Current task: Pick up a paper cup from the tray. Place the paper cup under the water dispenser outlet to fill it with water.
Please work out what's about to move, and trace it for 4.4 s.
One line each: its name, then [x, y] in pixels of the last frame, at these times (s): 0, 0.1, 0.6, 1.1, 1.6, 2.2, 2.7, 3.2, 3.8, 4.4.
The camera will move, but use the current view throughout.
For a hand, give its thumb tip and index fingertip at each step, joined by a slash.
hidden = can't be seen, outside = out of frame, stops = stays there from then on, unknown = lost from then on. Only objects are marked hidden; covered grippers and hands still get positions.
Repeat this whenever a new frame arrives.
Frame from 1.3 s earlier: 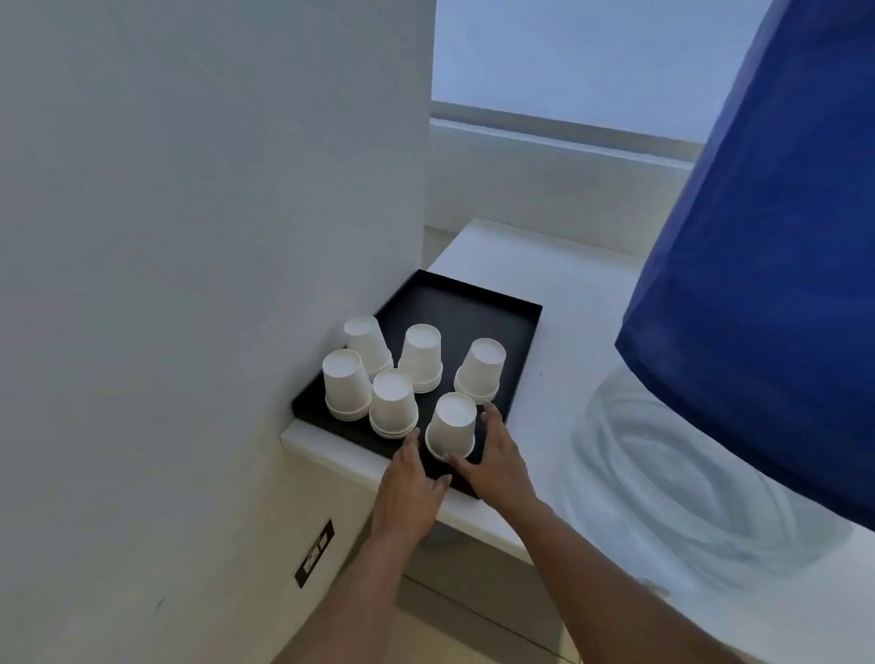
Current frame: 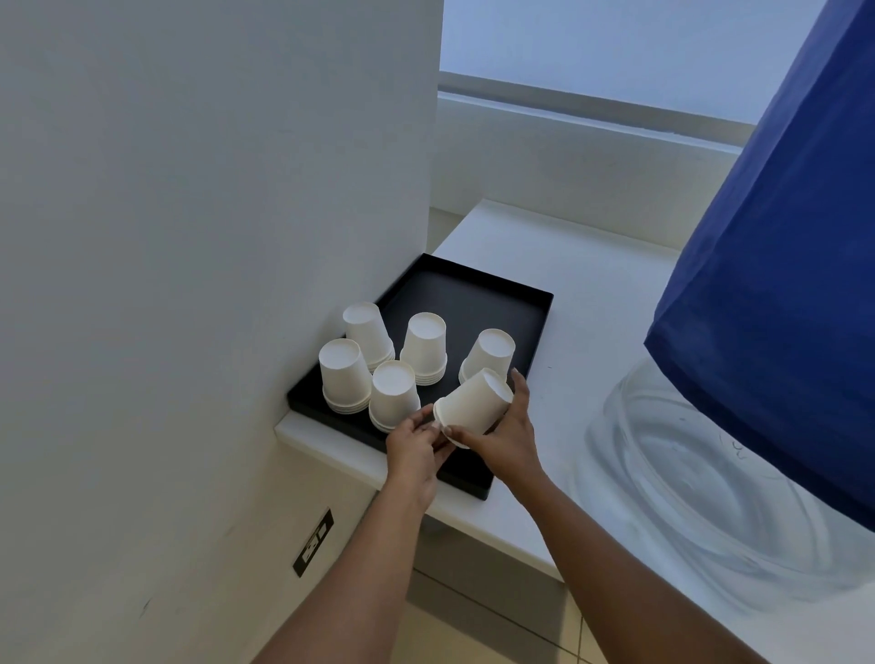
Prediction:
white paper cup: [473, 405] [474, 404] [479, 406] [496, 387] [513, 387] [516, 519] outside outside outside outside
left hand: [438, 426]/[439, 410] [439, 430]/[439, 413] [446, 435]/[447, 418] [438, 438]/[433, 424] [438, 425]/[429, 409] [490, 481]/[513, 506] outside outside outside/[713, 631] [706, 663]/[710, 623]
right hand: [443, 431]/[507, 366] [441, 435]/[512, 371] [443, 443]/[494, 381] [458, 420]/[499, 376] [472, 415]/[522, 376] [495, 549]/[539, 473] outside outside outside/[658, 648] outside/[665, 645]

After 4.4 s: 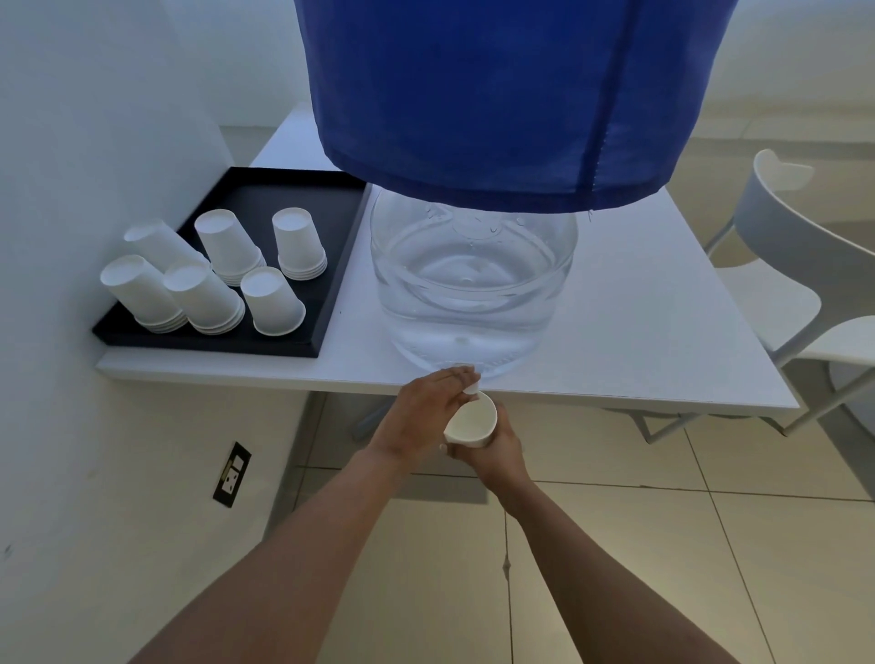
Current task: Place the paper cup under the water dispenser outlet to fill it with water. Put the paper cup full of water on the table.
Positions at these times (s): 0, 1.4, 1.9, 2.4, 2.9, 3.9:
white paper cup: [472, 423] [468, 425] [470, 429] [475, 441] [508, 474] [659, 342]
left hand: [470, 391]/[476, 366] [471, 371]/[474, 361] [462, 427]/[470, 398] [471, 433]/[474, 380] [517, 509]/[486, 451] [678, 367]/[647, 315]
right hand: [441, 446]/[468, 403] [436, 451]/[465, 405] [437, 450]/[463, 405] [445, 464]/[470, 418] [483, 499]/[513, 450] [632, 364]/[668, 327]

